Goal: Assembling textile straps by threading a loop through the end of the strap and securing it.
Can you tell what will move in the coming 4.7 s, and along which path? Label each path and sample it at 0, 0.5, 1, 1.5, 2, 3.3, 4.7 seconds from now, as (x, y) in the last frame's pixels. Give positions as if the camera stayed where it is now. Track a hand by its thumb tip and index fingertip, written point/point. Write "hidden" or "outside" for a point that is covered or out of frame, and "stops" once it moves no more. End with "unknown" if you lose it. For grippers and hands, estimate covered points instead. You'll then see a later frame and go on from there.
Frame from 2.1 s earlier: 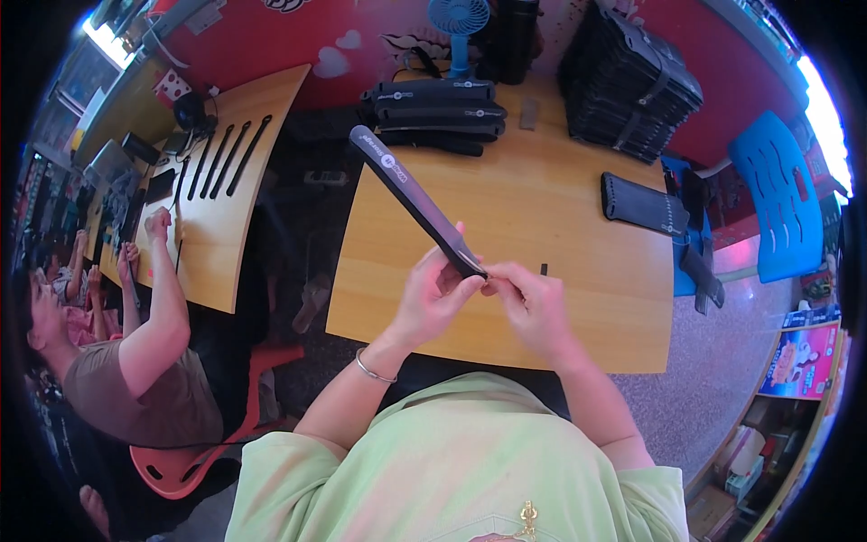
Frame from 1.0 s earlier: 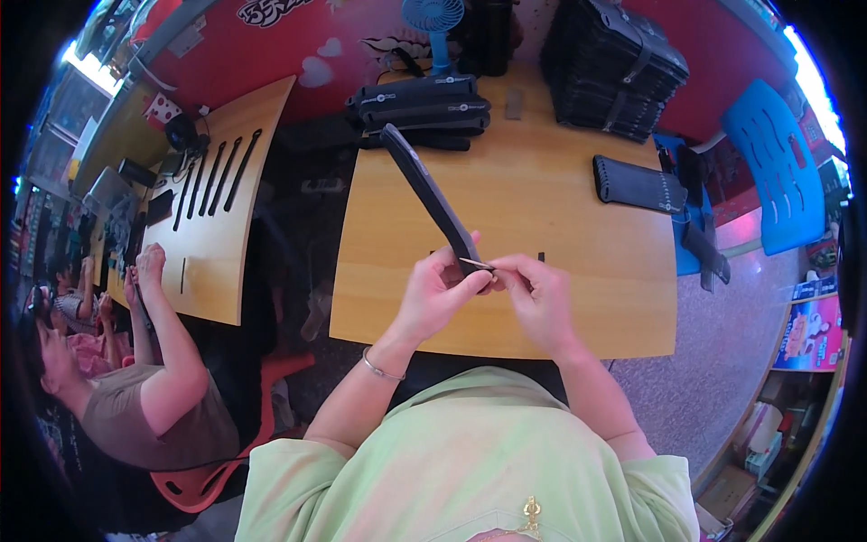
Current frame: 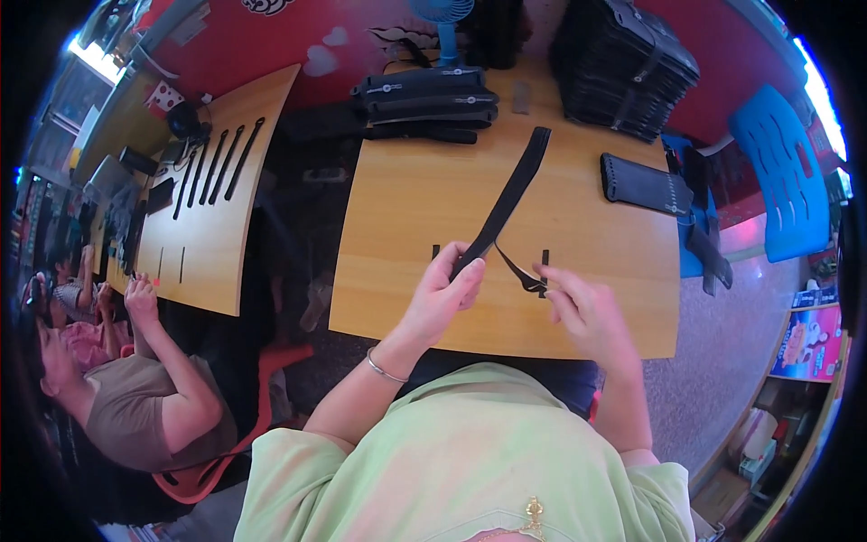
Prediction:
bundle of black straps: (504, 206) (416, 193) (465, 209) (488, 217) (476, 287) (405, 220) (383, 245)
black strap with white logo: (499, 233) (418, 193) (473, 208) (500, 214) (609, 247) (586, 198) (591, 195)
thin wooden pick: (539, 279) (540, 275) (500, 278) (512, 307) (686, 219) hidden hidden
left hand: (482, 258)/(485, 259) (431, 226)/(441, 231) (463, 255)/(482, 254) (483, 271)/(492, 274) (438, 317)/(438, 322) (412, 265)/(433, 259) (464, 262)/(449, 238)
right hand: (556, 291)/(546, 266) (565, 292)/(557, 279) (504, 306)/(502, 271) (510, 299)/(501, 280) (651, 227)/(642, 223) (585, 253)/(590, 230) (505, 290)/(489, 248)

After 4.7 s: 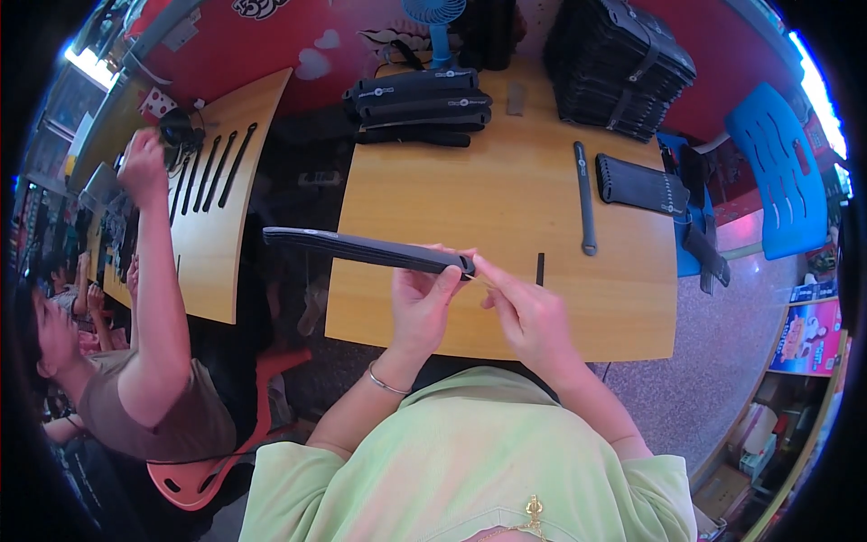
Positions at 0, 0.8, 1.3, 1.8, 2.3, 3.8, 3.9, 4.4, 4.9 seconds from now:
bundle of black straps: (377, 252) (423, 338) (356, 262) (371, 300) (372, 246) (432, 223) (446, 227) (514, 256) (430, 295)
black strap with white logo: hidden hidden hidden hidden hidden (437, 223) (451, 227) (512, 267) (600, 223)
thin wooden pick: hidden (487, 284) (466, 278) (468, 280) (463, 267) (513, 274) (503, 283) (547, 257) (688, 183)
left hand: (459, 268)/(443, 244) (482, 287)/(459, 269) (449, 266)/(425, 244) (459, 273)/(430, 258) (458, 274)/(437, 246) (455, 282)/(463, 272) (464, 283)/(472, 275) (494, 305)/(499, 308) (394, 328)/(401, 330)
right hand: (500, 296)/(484, 253) (489, 285)/(482, 254) (483, 291)/(476, 254) (485, 290)/(483, 253) (478, 277)/(474, 252) (512, 302)/(513, 254) (496, 322)/(501, 268) (546, 255)/(546, 254) (669, 182)/(664, 178)

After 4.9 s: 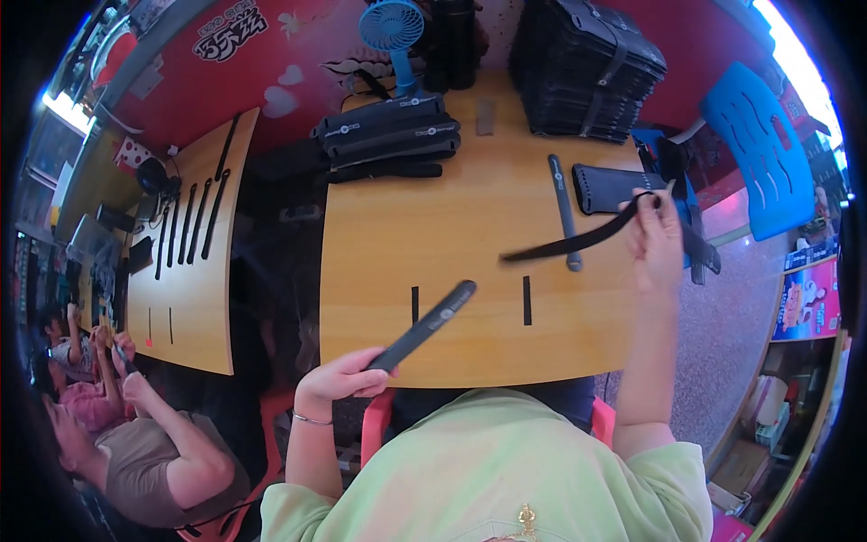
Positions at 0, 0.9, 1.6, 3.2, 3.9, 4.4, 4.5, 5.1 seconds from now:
bundle of black straps: (420, 332) (364, 270) (375, 268) (375, 276) (352, 310) (352, 316) (361, 333) (370, 330)
black strap with white logo: (583, 241) (537, 214) (546, 207) (546, 216) stops
thin wooden pick: (669, 188) hidden hidden hidden (460, 316) (462, 312) (464, 313) (451, 296)
left hand: (389, 369)/(395, 369) (361, 308)/(391, 304) (379, 310)/(403, 290) (432, 307)/(426, 273) (443, 311)/(422, 286) (442, 307)/(419, 286) (444, 309)/(419, 289) (451, 307)/(427, 281)
right hand: (649, 191)/(644, 186) (558, 255)/(561, 236) (552, 249)/(552, 233) (509, 303)/(491, 273) (477, 321)/(468, 286) (480, 317)/(474, 277) (479, 317)/(474, 276) (466, 303)/(455, 280)

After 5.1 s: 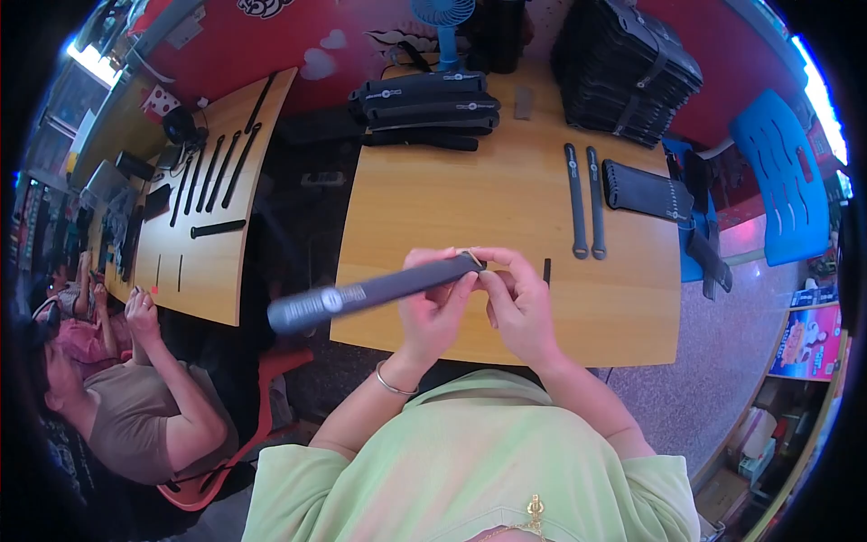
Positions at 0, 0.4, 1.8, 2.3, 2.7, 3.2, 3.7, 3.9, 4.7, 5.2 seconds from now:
bundle of black straps: (390, 287) (400, 219) (434, 227) (440, 212) (469, 227) (432, 297) (386, 239) (407, 233) (435, 233) (415, 240)
black strap with white logo: hidden hidden (439, 227) (446, 215) (473, 232) (563, 236) (565, 171) (542, 181) (547, 189) (547, 189)
thin wooden pick: (475, 263) (473, 258) (493, 263) (516, 274) (578, 235) (641, 191) (599, 224) (580, 238) (497, 294) (502, 289)
left hand: (474, 274)/(454, 244) (467, 256)/(460, 228) (477, 302)/(482, 290) (448, 253)/(462, 259) (471, 278)/(479, 287) (398, 329)/(400, 334) (369, 276)/(392, 290) (398, 272)/(423, 278) (472, 269)/(481, 247) (484, 272)/(476, 244)
right hand: (489, 271)/(481, 248) (487, 267)/(483, 251) (525, 268)/(511, 254) (513, 299)/(515, 260) (513, 274)/(507, 263) (617, 204)/(611, 203) (603, 187)/(603, 173) (562, 221)/(560, 208) (525, 304)/(506, 271) (521, 304)/(510, 270)

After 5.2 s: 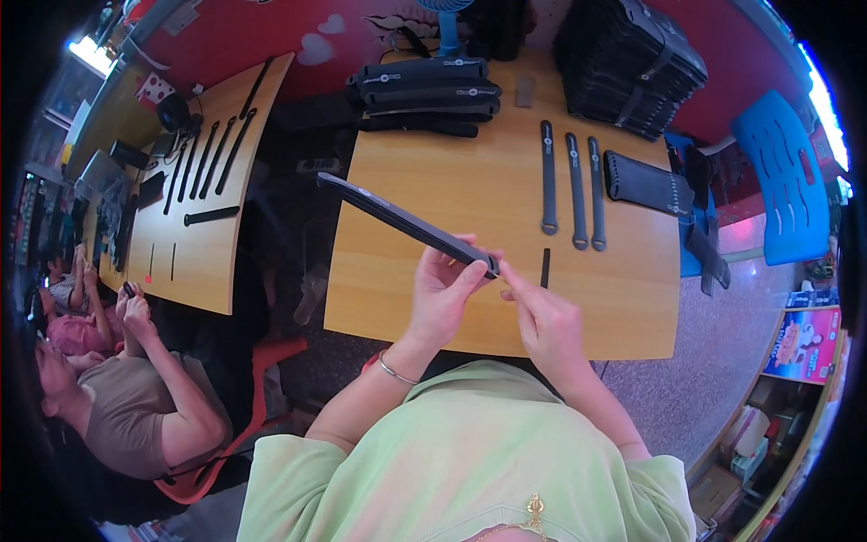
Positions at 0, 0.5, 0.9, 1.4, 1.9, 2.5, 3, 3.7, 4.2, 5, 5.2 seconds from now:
bundle of black straps: (412, 228) (406, 250) (414, 273) (426, 202) (444, 194) (478, 198) (479, 232) (503, 246) (501, 274) (442, 249) (436, 238)
black strap with white logo: hidden hidden hidden hidden hidden (482, 198) (484, 233) (507, 240) (567, 204) (551, 150) (522, 183)
thin wooden pick: (501, 279) (501, 278) (495, 259) hidden hidden (511, 263) (502, 290) hidden hidden hidden hidden
left hand: (483, 262)/(475, 233) (489, 264)/(473, 238) (493, 269)/(479, 242) (490, 254)/(476, 217) (505, 266)/(499, 223) (507, 283)/(515, 250) (498, 294)/(511, 265) (494, 287)/(509, 284) (477, 309)/(489, 322) (424, 285)/(450, 303) (423, 271)/(455, 279)
right hand: (520, 295)/(509, 259) (516, 288)/(510, 252) (505, 271)/(503, 244) (504, 268)/(499, 254) (514, 267)/(505, 256) (535, 268)/(530, 256) (538, 305)/(524, 283) (506, 298)/(501, 278) (599, 165)/(597, 166) (568, 155)/(565, 145) (537, 208)/(527, 200)

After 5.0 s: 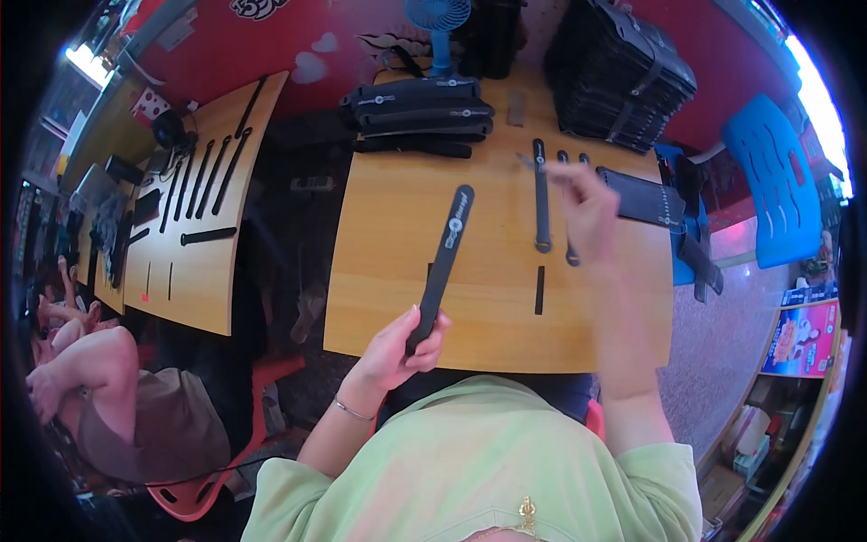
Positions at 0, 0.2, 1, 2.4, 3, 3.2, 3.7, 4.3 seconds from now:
bundle of black straps: (439, 271) (433, 260) (442, 249) (418, 248) (418, 279) (425, 292) (421, 296) (422, 307)
black strap with white logo: (545, 171) (516, 203) (524, 194) stops
left hand: (422, 306)/(448, 323) (421, 292)/(452, 300) (450, 284)/(473, 273) (490, 285)/(475, 262) stops
right hand: (561, 175)/(558, 165) (531, 227)/(521, 220) (533, 239)/(523, 220) (524, 318)/(509, 288) (515, 310)/(511, 275) (510, 303)/(506, 274) (510, 298)/(506, 278) (511, 296)/(510, 272)

